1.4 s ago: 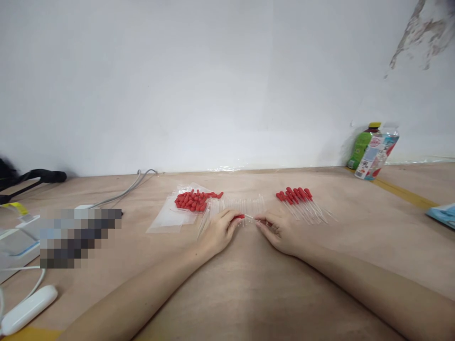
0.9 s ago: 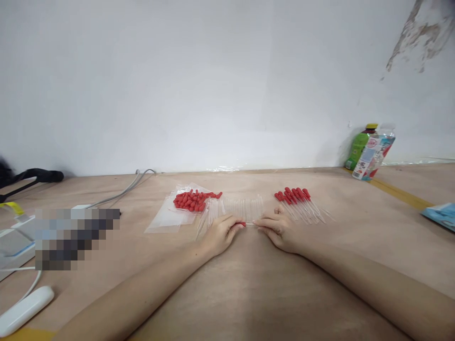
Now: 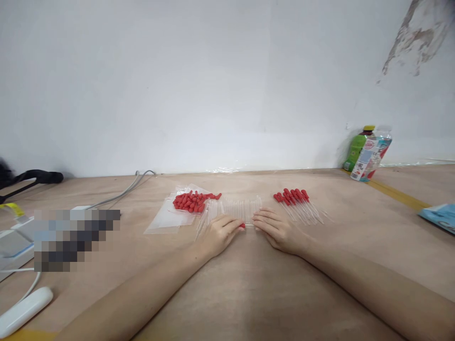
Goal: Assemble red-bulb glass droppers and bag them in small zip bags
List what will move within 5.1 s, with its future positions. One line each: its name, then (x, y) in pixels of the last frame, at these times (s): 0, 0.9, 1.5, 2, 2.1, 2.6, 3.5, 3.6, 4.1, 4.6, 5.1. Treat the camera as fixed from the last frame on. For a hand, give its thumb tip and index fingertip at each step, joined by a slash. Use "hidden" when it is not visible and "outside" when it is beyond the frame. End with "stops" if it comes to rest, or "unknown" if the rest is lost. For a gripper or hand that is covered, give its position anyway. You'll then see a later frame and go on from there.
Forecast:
red rubber bulb: (242, 225) (243, 228) (244, 230) (243, 228) (243, 225) (285, 196) hidden hidden hidden hidden hidden
red rubber bulb: (218, 196) (218, 196) (218, 196) (218, 196) (218, 196) (218, 196) (230, 209) (231, 211) (238, 220) (240, 222) (242, 228)
clear glass dropper tube: hidden hidden hidden hidden hidden hidden (260, 206) (262, 200) (255, 218) (253, 224) (252, 227)
left hand: (242, 229)/(245, 223) (244, 232)/(246, 226) (248, 233)/(247, 230) (247, 233)/(247, 227) (245, 232)/(242, 217) (214, 212)/(207, 211) (222, 189)/(218, 189) (224, 186)/(221, 188) (240, 224)/(243, 220) (241, 225)/(244, 222) (244, 230)/(246, 230)
right hand: (262, 229)/(252, 226) (261, 232)/(251, 229) (258, 233)/(249, 231) (254, 232)/(249, 233) (259, 221)/(258, 224) (286, 198)/(293, 202) (261, 205)/(266, 210) (263, 202)/(267, 209) (262, 224)/(253, 219) (259, 228)/(250, 224) (259, 228)/(251, 226)

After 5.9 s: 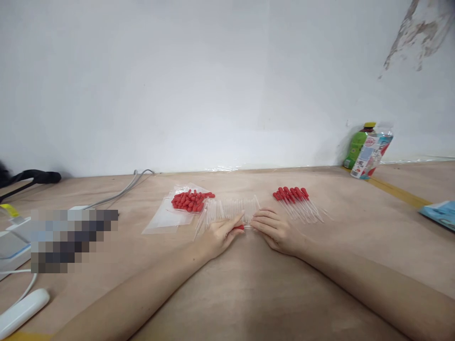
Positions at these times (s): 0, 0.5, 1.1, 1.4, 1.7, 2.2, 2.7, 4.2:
red rubber bulb: (240, 227) (240, 226) (240, 226) (239, 225) (271, 185) (272, 193) (264, 196) (264, 195)
clear glass dropper tube: (250, 227) (248, 226) (250, 226) (249, 226) (281, 196) (276, 200) (271, 205) hidden
left hand: (241, 231)/(247, 212) (242, 231)/(249, 219) (241, 228)/(244, 225) (241, 227)/(245, 223) (223, 213)/(218, 205) (212, 213)/(202, 212) (210, 212)/(201, 213) (211, 193)/(211, 194)
right hand: (260, 229)/(248, 227) (254, 231)/(245, 227) (258, 226)/(254, 227) (255, 228)/(255, 230) (279, 198)/(287, 209) (278, 200)/(285, 210) (267, 198)/(275, 206) (261, 215)/(257, 211)

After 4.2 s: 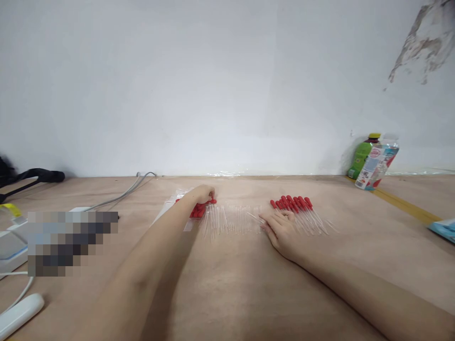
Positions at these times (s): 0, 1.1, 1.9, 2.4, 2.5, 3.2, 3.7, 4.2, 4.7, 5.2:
red rubber bulb: (211, 196) (239, 222) (238, 232) (239, 235) (239, 234) (238, 229) (241, 231) stops
clear glass dropper tube: (257, 218) (255, 222) (251, 232) (251, 233) (251, 233) (251, 230) (252, 230) (252, 233) (253, 236) (251, 233)
left hand: (213, 199)/(213, 199) (235, 229)/(236, 227) (235, 233)/(245, 229) (239, 238)/(245, 234) (239, 238)/(244, 234) (239, 234)/(245, 227) (236, 234)/(249, 229) (237, 240)/(252, 238) (240, 244)/(253, 238) (240, 235)/(245, 229)
right hand: (264, 224)/(260, 219) (262, 226)/(258, 227) (261, 233)/(254, 235) (263, 231)/(254, 234) (262, 232)/(254, 234) (256, 233)/(253, 233) (259, 233)/(256, 233) (260, 236)/(251, 234) (256, 239)/(250, 237) (261, 236)/(250, 228)

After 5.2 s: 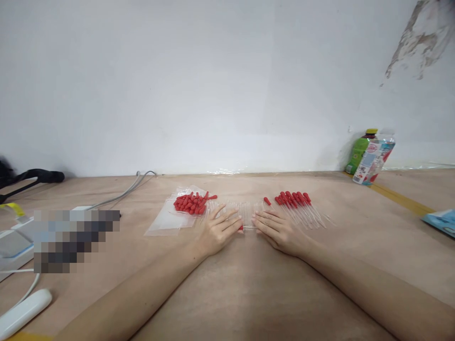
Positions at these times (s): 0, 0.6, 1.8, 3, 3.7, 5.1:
red rubber bulb: (240, 227) (242, 228) (275, 200) stops
red rubber bulb: (213, 197) (213, 197) (213, 197) (215, 197) (234, 214) (240, 227)
clear glass dropper tube: hidden hidden hidden (262, 204) (259, 213) (254, 226)
left hand: (241, 230)/(245, 224) (244, 232)/(247, 229) (230, 225)/(230, 221) (214, 196)/(216, 196) (233, 217)/(234, 214) (242, 228)/(245, 228)
right hand: (261, 230)/(251, 223) (261, 231)/(250, 226) (280, 204)/(280, 208) (269, 208)/(272, 211) (266, 217)/(262, 216) (261, 226)/(259, 232)

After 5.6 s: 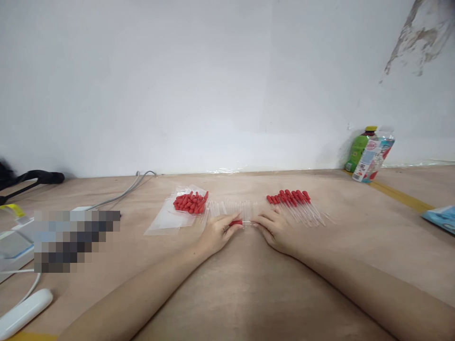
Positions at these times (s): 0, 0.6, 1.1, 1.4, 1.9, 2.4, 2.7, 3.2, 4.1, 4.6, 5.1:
red rubber bulb: (237, 222) (240, 227) (238, 225) (239, 227) (238, 225) (279, 195) (278, 199) hidden hidden hidden hidden
clear glass dropper tube: (252, 223) (251, 228) (252, 225) (252, 228) (250, 226) (286, 204) hidden hidden hidden hidden hidden
red rubber bulb: (206, 194) (206, 194) (206, 194) (206, 194) (206, 194) (206, 194) (206, 194) (206, 194) (220, 187) (238, 222) (240, 224)
clear glass dropper tube: hidden hidden hidden hidden hidden hidden hidden (258, 214) (265, 206) (257, 220) (253, 225)
left hand: (241, 227)/(244, 213) (244, 232)/(249, 217) (244, 231)/(244, 227) (245, 231)/(245, 231) (245, 229)/(245, 226) (235, 226)/(237, 217) (236, 225)/(238, 217) (227, 211)/(228, 206) (222, 189)/(219, 190) (240, 225)/(243, 223) (241, 226)/(245, 226)
right hand: (257, 224)/(253, 223) (256, 227)/(255, 232) (256, 228)/(253, 229) (255, 228)/(253, 231) (254, 228)/(254, 231) (284, 200)/(292, 213) (276, 202)/(285, 213) (259, 206)/(264, 214) (265, 203)/(264, 204) (261, 222)/(258, 221) (258, 227)/(254, 229)

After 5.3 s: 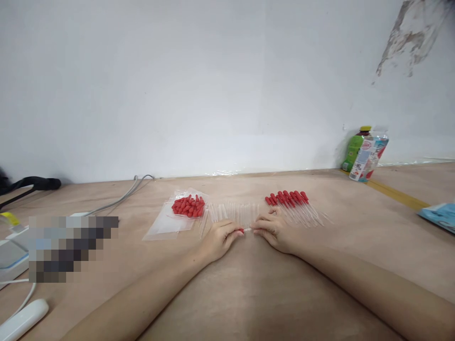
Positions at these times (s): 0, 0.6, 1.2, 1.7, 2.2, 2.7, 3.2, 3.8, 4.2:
red rubber bulb: (240, 230) (235, 226) (237, 232) (237, 232) (275, 188) (276, 199) hidden hidden hidden
clear glass dropper tube: (251, 229) (250, 226) (250, 231) (248, 232) (284, 198) hidden hidden hidden hidden
red rubber bulb: hidden (212, 191) (212, 191) (212, 191) (212, 191) (212, 191) (214, 194) (224, 205) (232, 224)
clear glass dropper tube: hidden hidden hidden hidden hidden hidden (257, 211) (258, 213) (251, 222)
left hand: (242, 232)/(245, 233) (240, 230)/(242, 225) (243, 235)/(245, 234) (243, 235)/(246, 233) (238, 233)/(242, 228) (238, 230)/(241, 228) (218, 183)/(219, 179) (228, 210)/(230, 205) (235, 224)/(232, 221)
right hand: (257, 228)/(252, 231) (257, 228)/(252, 227) (255, 231)/(252, 236) (251, 232)/(252, 238) (283, 197)/(287, 207) (273, 205)/(282, 214) (259, 209)/(264, 215) (262, 216)/(260, 214) (258, 226)/(253, 226)

